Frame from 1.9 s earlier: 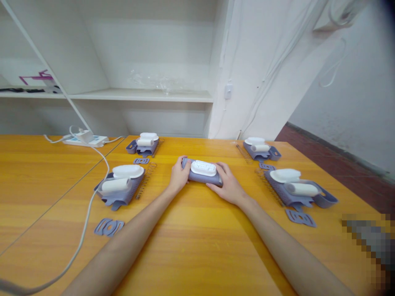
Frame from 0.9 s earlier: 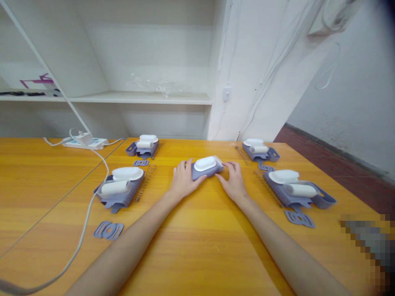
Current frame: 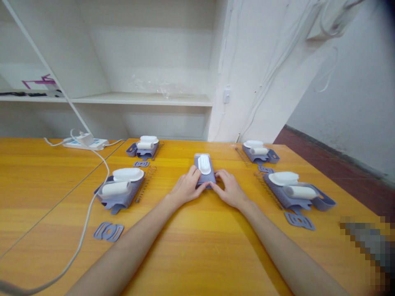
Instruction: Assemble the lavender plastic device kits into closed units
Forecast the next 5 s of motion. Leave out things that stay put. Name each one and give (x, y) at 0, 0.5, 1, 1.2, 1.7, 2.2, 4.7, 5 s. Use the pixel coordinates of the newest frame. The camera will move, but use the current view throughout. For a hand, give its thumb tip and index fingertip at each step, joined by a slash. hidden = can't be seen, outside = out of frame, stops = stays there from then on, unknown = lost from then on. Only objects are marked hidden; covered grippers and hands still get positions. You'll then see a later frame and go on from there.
assembled lavender unit with white top: (204, 169) (202, 163) (202, 158) (203, 157) (203, 153) stops
white oval brush piece: (284, 178) (284, 178) (284, 178) (284, 178) (284, 178) (284, 178) (277, 174) (277, 166)
left hand: (208, 183)/(202, 180) (203, 177)/(198, 176) (198, 175)/(199, 173) (196, 175)/(200, 170) (199, 176)/(198, 173) stops
right hand: (212, 183)/(213, 178) (214, 183)/(211, 178) (206, 187)/(203, 171) (204, 186)/(203, 170) (203, 173)/(204, 161) (203, 168)/(205, 157) (267, 176)/(273, 166) (263, 168)/(268, 156)

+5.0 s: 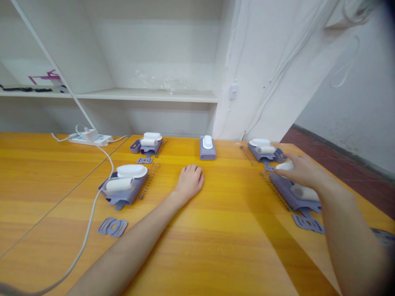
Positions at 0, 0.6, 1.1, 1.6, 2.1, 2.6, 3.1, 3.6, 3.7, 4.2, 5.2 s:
white oval brush piece: (287, 166) (221, 182) (221, 182) (233, 176) (235, 172) (238, 173) (238, 176) (233, 172) stops
right hand: (271, 167)/(277, 155) (214, 187)/(214, 174) (214, 186)/(215, 173) (231, 170)/(225, 171) (243, 161)/(237, 167) (231, 174)/(231, 170) (230, 178)/(230, 175) (246, 162)/(227, 163) (246, 162)/(226, 163) (243, 162)/(227, 163) (225, 174)/(232, 173)

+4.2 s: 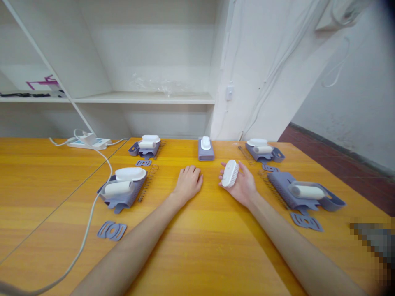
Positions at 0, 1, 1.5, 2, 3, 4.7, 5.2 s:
white oval brush piece: (230, 173) (229, 175) (225, 180) stops
white lint roller: (307, 192) (307, 192) (307, 192) (307, 192) (215, 192) (220, 192) (220, 192)
clear plastic roller cover: (307, 193) (307, 193) (307, 193) (307, 193) (215, 195) (221, 195) (221, 195)
lavender perforated housing shell: (289, 190) (289, 190) (289, 190) (289, 190) (289, 190) (266, 148) (216, 169)
left hand: (202, 176)/(200, 175) (202, 176)/(200, 175) (202, 176)/(200, 175) (202, 176)/(200, 175) (202, 176)/(200, 175) (202, 176)/(200, 174) (211, 181)/(203, 159)
right hand: (239, 162)/(224, 164) (223, 175)/(230, 174) (229, 170)/(235, 163) (290, 178)/(291, 168) (213, 179)/(218, 176) (269, 141)/(272, 144) (222, 163)/(225, 168)

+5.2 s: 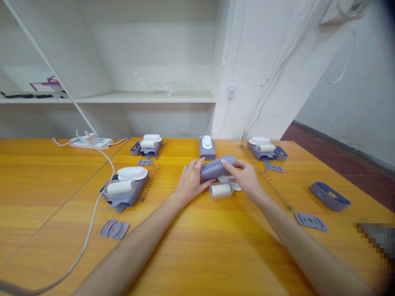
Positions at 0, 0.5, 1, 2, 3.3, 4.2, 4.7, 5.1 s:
white oval brush piece: (231, 182) (231, 182) (231, 182) (229, 173) (232, 173) (235, 173) stops
lavender perforated housing shell: (217, 168) (214, 169) (207, 165) stops
right hand: (224, 162)/(226, 167) (228, 162)/(226, 170) (237, 164)/(242, 167) (226, 178)/(236, 156) (228, 178)/(231, 158) stops

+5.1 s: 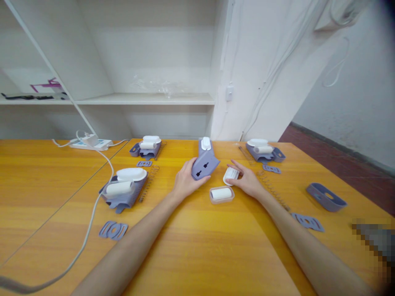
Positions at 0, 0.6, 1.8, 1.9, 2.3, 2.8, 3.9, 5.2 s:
lavender perforated housing shell: (204, 166) (205, 166) (204, 165) (204, 166) (203, 165) (205, 169) (199, 172) (195, 169)
left hand: (208, 177)/(199, 159) (208, 177)/(199, 159) (208, 177)/(199, 159) (208, 177)/(199, 159) (207, 176)/(198, 159) (206, 176)/(200, 161) (190, 172)/(199, 167) (219, 205)/(216, 187)

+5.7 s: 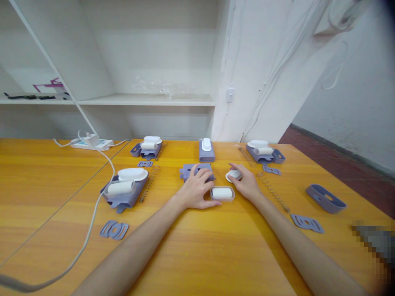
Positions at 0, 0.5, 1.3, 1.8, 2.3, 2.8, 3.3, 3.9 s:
white lint roller: (222, 193) (216, 183) (225, 182) (228, 189) (230, 183) (230, 188) (247, 172) (244, 176)
clear plastic roller cover: (222, 196) (217, 183) (214, 177) (213, 175) (217, 176) (217, 175) (240, 163) (237, 171)
left hand: (220, 205)/(216, 189) (215, 190)/(214, 177) (212, 185)/(215, 177) (212, 184)/(210, 168) (214, 189)/(215, 171) (213, 185)/(215, 170) (211, 183)/(211, 171) (218, 194)/(222, 184)
right hand: (230, 175)/(228, 164) (235, 173)/(229, 168) (225, 173)/(222, 176) (222, 176)/(222, 169) (219, 176)/(223, 164) (227, 169)/(214, 173) (236, 166)/(242, 157) (235, 172)/(238, 162)

